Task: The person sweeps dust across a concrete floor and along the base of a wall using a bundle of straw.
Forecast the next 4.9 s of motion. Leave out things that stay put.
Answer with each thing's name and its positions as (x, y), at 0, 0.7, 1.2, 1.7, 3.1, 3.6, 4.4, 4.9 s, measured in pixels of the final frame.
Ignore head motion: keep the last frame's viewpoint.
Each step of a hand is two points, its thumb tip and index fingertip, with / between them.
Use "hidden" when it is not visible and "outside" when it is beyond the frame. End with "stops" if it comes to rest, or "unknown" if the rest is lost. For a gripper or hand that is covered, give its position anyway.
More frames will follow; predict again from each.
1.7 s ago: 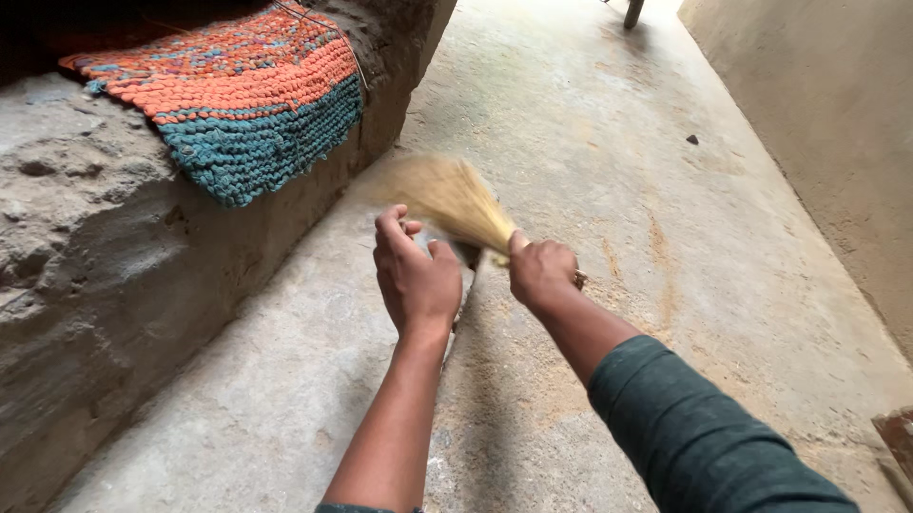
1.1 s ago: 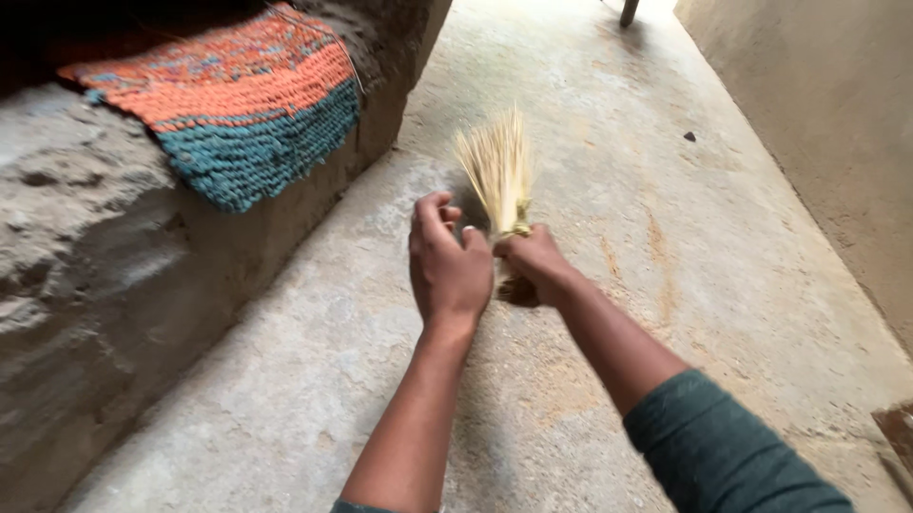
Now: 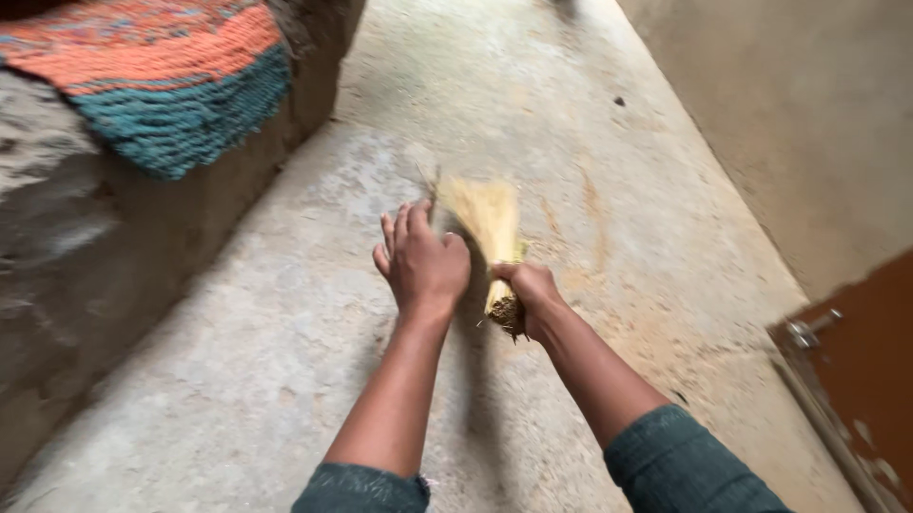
straw hand broom: (492, 242) (623, 306) (712, 400) (643, 510) (552, 511) outside (543, 375) (527, 430)
left hand: (447, 240)/(423, 203) (655, 378)/(655, 400) (628, 436)/(618, 408) (568, 473)/(595, 453) (497, 409)/(545, 418) (566, 455)/(629, 465) (488, 358)/(517, 348) (478, 355)/(499, 352)
right hand: (492, 264)/(491, 272) (646, 398)/(630, 384) outside/(780, 489) outside/(796, 477) outside/(803, 476) (833, 507)/(815, 476) outside/(824, 483) outside/(807, 487)

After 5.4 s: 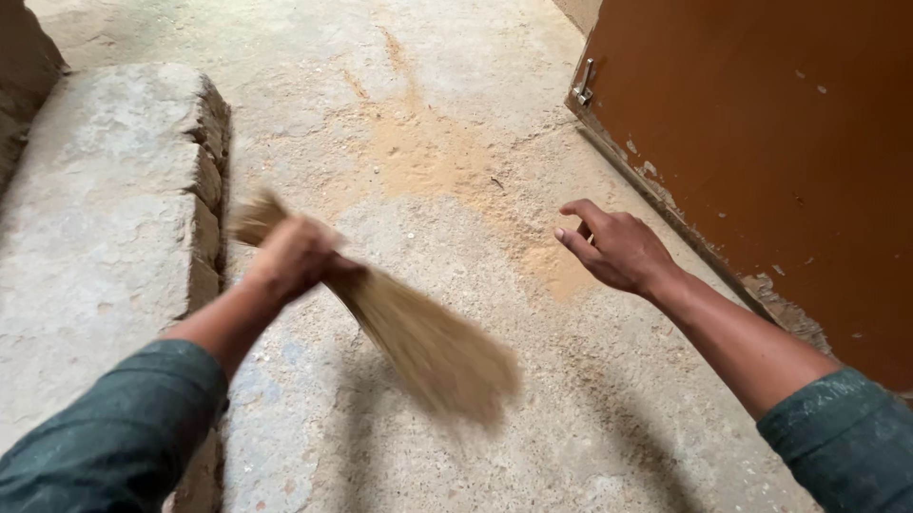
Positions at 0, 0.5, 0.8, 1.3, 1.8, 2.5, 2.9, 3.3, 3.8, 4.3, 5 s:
straw hand broom: (385, 313) (442, 343) (353, 197) (412, 219) (405, 235) (414, 227) (396, 240) (509, 348) (491, 304) (455, 220) (511, 319)
left hand: (311, 252)/(346, 254) (379, 277)/(437, 284) (301, 209)/(339, 184) (353, 224)/(374, 205) (351, 230)/(346, 220) (366, 234)/(393, 212) (342, 246)/(340, 226) (432, 312)/(478, 304) (417, 294)/(457, 287) (403, 243)/(425, 218) (448, 308)/(480, 303)
right hand: (558, 233)/(564, 217) (572, 230)/(581, 203) (576, 235)/(587, 207) (593, 237)/(610, 203) (600, 237)/(616, 204) (602, 251)/(618, 216) (603, 255)/(612, 222) (603, 248)/(614, 212) (608, 250)/(619, 213) (611, 255)/(621, 218) (611, 252)/(622, 222)

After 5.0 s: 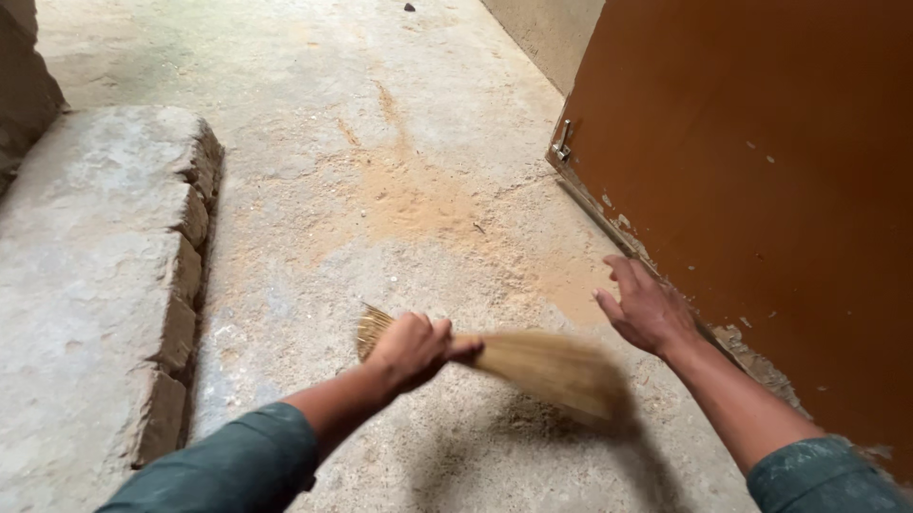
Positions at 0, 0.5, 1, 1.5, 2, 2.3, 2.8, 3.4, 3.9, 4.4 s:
straw hand broom: (502, 356) (468, 281) (417, 242) (441, 246) (501, 304) (494, 257) (395, 223) (441, 253) (443, 253) (425, 240)
left hand: (440, 344)/(472, 340) (407, 292)/(437, 277) (368, 262)/(395, 242) (416, 284)/(402, 270) (484, 326)/(480, 340) (490, 258)/(501, 278) (426, 245)/(436, 256) (434, 247)/(451, 258) (439, 248)/(456, 263) (428, 247)/(430, 270)
right hand: (599, 292)/(610, 264) (602, 303)/(608, 269) (608, 304)/(615, 269) (644, 295)/(663, 265) (692, 286)/(717, 263) (692, 287)/(717, 263) (668, 281)/(692, 254) (646, 277)/(666, 247) stops

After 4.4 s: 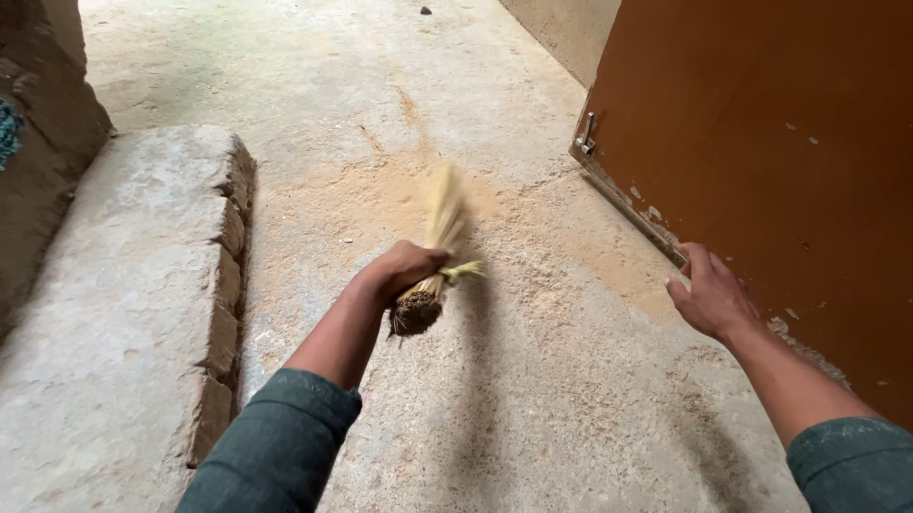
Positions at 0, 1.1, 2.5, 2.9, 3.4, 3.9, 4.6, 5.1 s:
straw hand broom: (439, 245) (512, 271) (399, 242) (446, 284) (440, 298) (468, 303) (659, 304) (539, 278)
left hand: (443, 252)/(446, 275) (500, 284)/(511, 301) (404, 264)/(402, 272) (446, 292)/(452, 306) (423, 310)/(427, 316) (451, 316)/(454, 320) (539, 228)/(531, 227) (478, 266)/(461, 251)
right hand: (670, 282)/(687, 246) (656, 286)/(669, 247) (652, 284)/(658, 241) (640, 276)/(650, 232) (632, 276)/(642, 233) (618, 281)/(629, 250) (560, 310)/(568, 324) (517, 302)/(511, 311)

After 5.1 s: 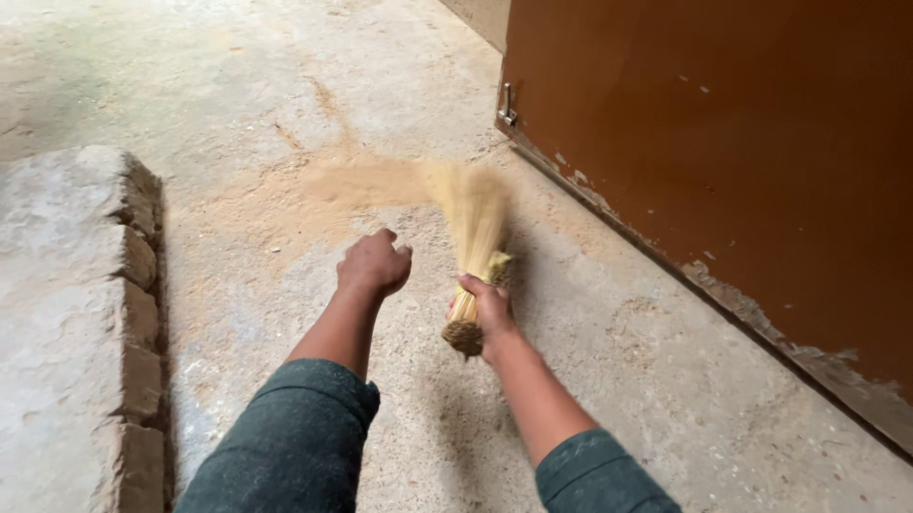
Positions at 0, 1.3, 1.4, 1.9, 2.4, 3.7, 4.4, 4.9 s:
straw hand broom: (475, 254) (539, 303) (491, 288) (655, 360) (455, 241) (444, 248) (438, 254) (426, 277)
left hand: (409, 251)/(391, 237) (407, 272)/(403, 260) (407, 274)/(405, 264) (424, 276)/(418, 262) (443, 285)/(436, 269) (366, 237)/(370, 226) (357, 249)/(364, 248) (367, 245)/(373, 246)
right hand: (456, 280)/(453, 291) (471, 291)/(475, 298) (449, 302)/(447, 308) (542, 326)/(570, 352) (462, 285)/(461, 290) (466, 301)/(468, 286) (493, 269)/(491, 270) (496, 289)/(461, 276)

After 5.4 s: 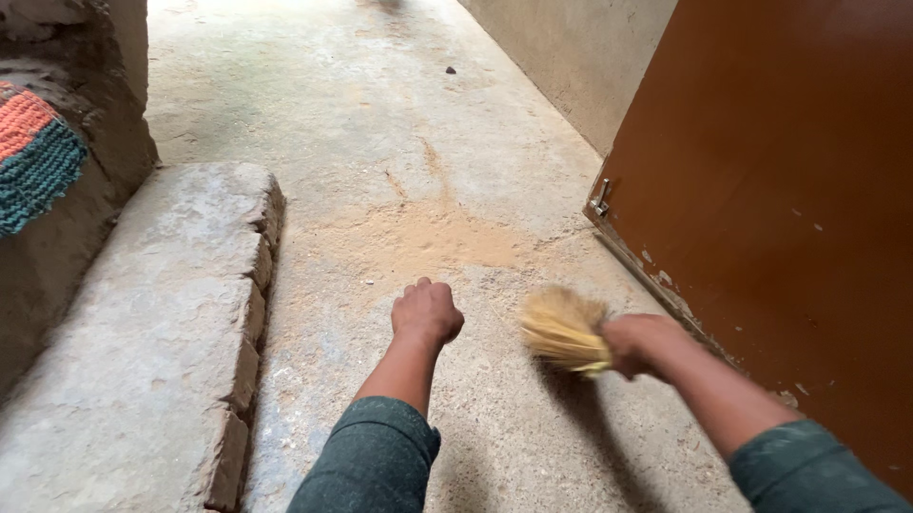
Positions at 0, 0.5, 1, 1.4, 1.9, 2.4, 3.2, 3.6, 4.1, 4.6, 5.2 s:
straw hand broom: (578, 338) (637, 323) (495, 380) (646, 328) (548, 342) (513, 335) (507, 328) (589, 313) (469, 349) (544, 330) (448, 391)
left hand: (444, 309)/(441, 303) (429, 314)/(419, 304) (429, 275)/(406, 269) (438, 272)/(411, 267) (450, 266)/(423, 260) (450, 268)/(424, 264) (456, 276)/(430, 272) (451, 282)/(426, 279) (456, 288)/(430, 283) (438, 287)/(413, 282) (365, 286)/(351, 282)
right hand: (627, 372)/(617, 362) (681, 357)/(680, 355) (562, 404)/(533, 378) (663, 366)/(668, 360) (601, 378)/(590, 366) (548, 366)/(550, 363) (563, 364)/(556, 358) (620, 358)/(625, 348) (539, 370)/(507, 353) (579, 361)/(579, 357) (528, 397)/(491, 389)

